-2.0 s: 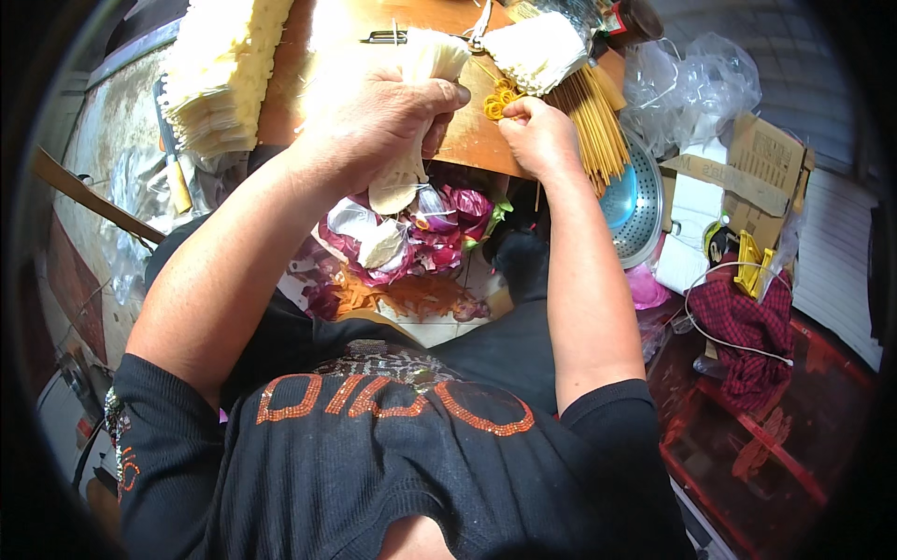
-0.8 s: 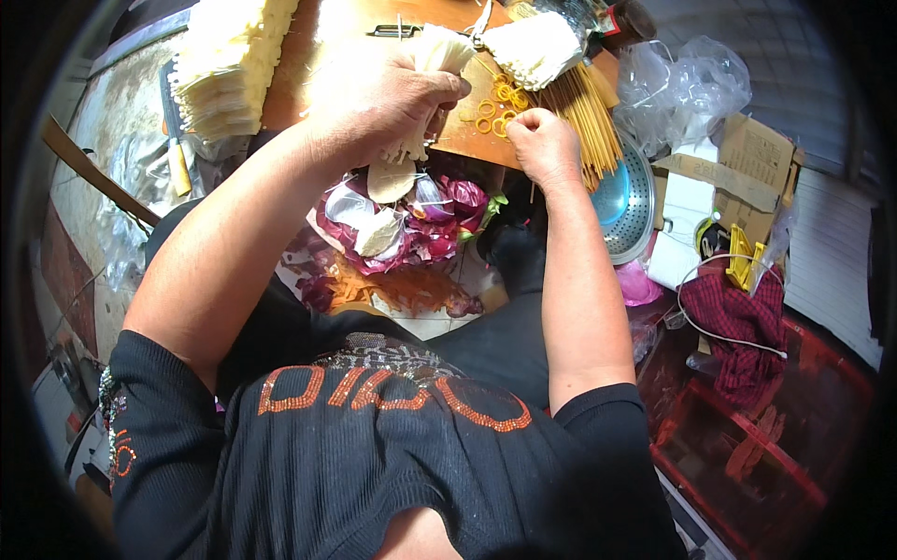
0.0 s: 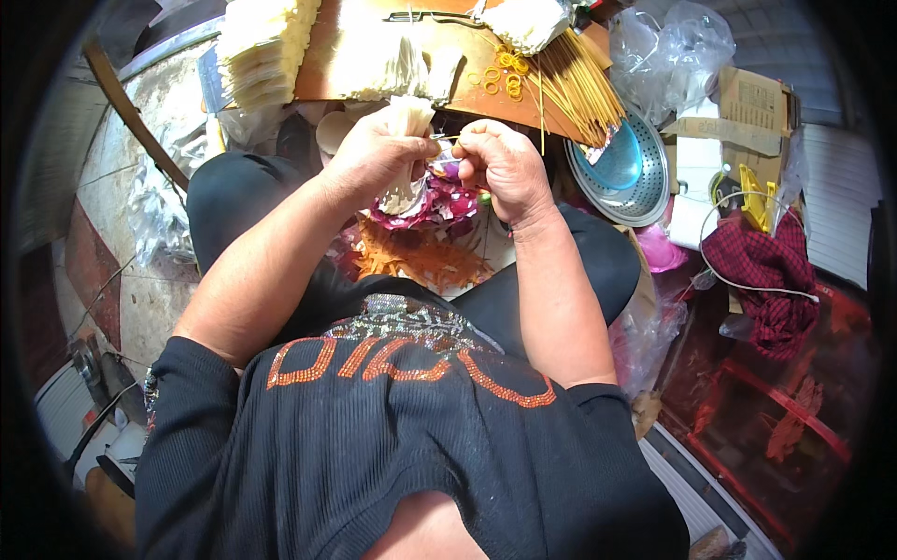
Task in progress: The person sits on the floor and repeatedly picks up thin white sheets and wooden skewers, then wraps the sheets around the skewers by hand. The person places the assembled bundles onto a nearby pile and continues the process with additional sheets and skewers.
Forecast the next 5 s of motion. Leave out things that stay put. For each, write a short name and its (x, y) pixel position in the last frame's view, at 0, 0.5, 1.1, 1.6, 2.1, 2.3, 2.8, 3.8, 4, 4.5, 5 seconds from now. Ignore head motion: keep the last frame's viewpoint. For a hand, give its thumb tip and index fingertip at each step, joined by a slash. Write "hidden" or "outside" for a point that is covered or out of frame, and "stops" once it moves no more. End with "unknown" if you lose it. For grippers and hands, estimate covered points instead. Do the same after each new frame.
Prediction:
bunch of white enoki mushrooms: (406, 140) (379, 203) (386, 222) (409, 240) (404, 253) (408, 241) (381, 214) (376, 192) (366, 179) (402, 212) (381, 214)
yellow rubber band: (447, 139) (413, 210) (412, 226) hidden hidden hidden hidden hidden hidden hidden hidden
left hand: (437, 147)/(432, 140) (412, 204)/(402, 198) (414, 241)/(414, 225) (423, 275)/(423, 224) (404, 281)/(415, 237) (418, 274)/(426, 233) (404, 234)/(406, 209) (392, 200)/(399, 184) (381, 193)/(388, 177) (423, 239)/(425, 204) (392, 229)/(400, 211)
right hand: (466, 134)/(460, 140) (436, 204)/(419, 210) (424, 236)/(419, 203) (401, 259)/(402, 225) (409, 255)/(415, 236) (411, 248)/(413, 221) (410, 241)/(402, 232) (422, 231)/(417, 236) (426, 228)/(423, 231) (418, 218)/(422, 216) (445, 198)/(449, 206)

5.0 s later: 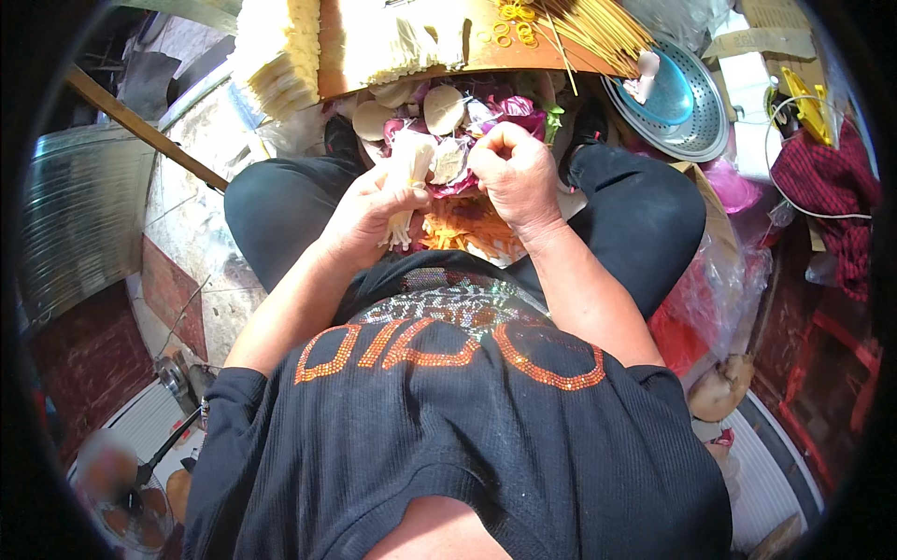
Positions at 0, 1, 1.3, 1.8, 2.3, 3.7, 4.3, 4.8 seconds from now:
bunch of white enoki mushrooms: (406, 176) (360, 159) (260, 95) (253, 50) (240, 4) hidden hidden hidden
left hand: (418, 188)/(428, 172) (344, 148)/(378, 138) (253, 99)/(260, 75) (249, 63)/(248, 42) (236, 3)/outside (430, 150)/(444, 105) (420, 192)/(422, 158) (400, 240)/(421, 245)
right hand: (473, 151)/(478, 158) (453, 168)/(460, 173) (444, 207)/(452, 206) (439, 218)/(445, 217) (435, 219)/(440, 216) (447, 153)/(448, 153) (433, 190)/(431, 187) (428, 210)/(428, 214)

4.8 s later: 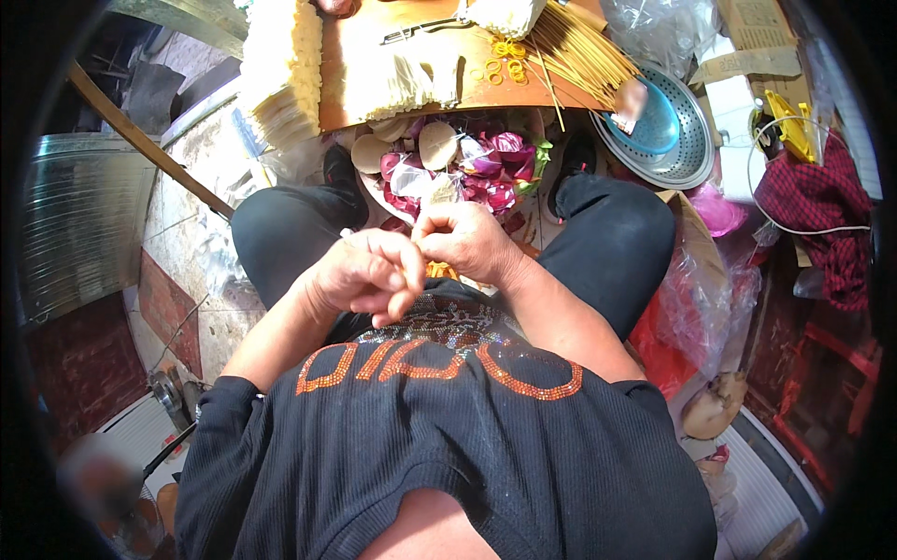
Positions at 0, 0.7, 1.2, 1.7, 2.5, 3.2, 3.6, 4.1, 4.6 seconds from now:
bunch of white enoki mushrooms: (446, 80) (446, 80) (446, 80) (446, 80) (446, 80) (443, 62) (441, 67) (458, 30) (424, 42)
left hand: (396, 275)/(415, 279) (351, 86)/(344, 67) (381, 99)/(367, 75) (386, 95)/(381, 83) (386, 92)/(377, 73) (383, 112)/(398, 95) (387, 118)/(394, 106) (393, 90)/(393, 86) (428, 40)/(433, 48)
right hand: (422, 245)/(422, 249) (438, 203)/(441, 193) (406, 105)/(427, 81) (411, 103)/(437, 97) (403, 92)/(436, 76) (416, 83)/(428, 82) (413, 66)/(426, 81) (453, 33)/(449, 44) (424, 61)/(423, 62)

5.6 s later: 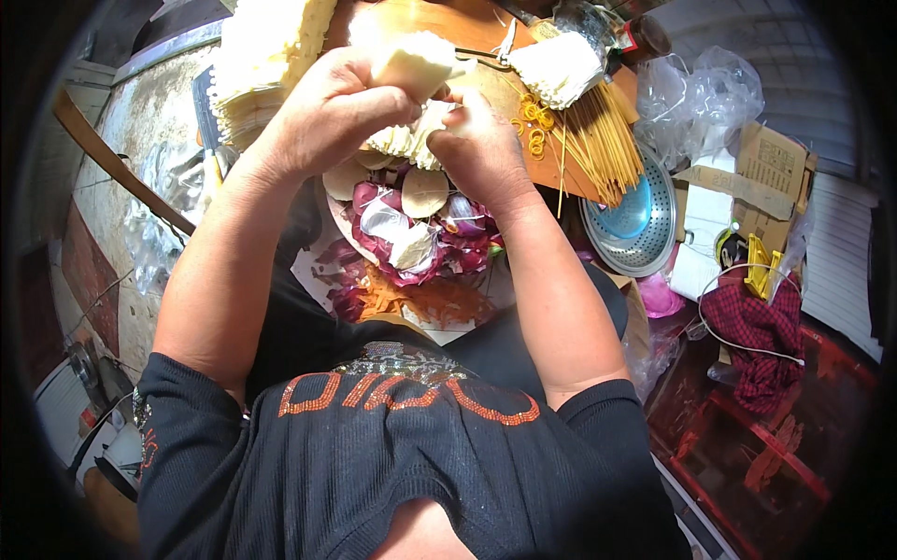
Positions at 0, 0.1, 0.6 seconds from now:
bunch of white enoki mushrooms: (413, 70) (388, 49) (389, 54)
left hand: (400, 105)/(425, 96) (383, 83)/(426, 74) (377, 39)/(422, 36)
right hand: (437, 129)/(449, 100) (434, 137)/(444, 104) (468, 134)/(451, 102)

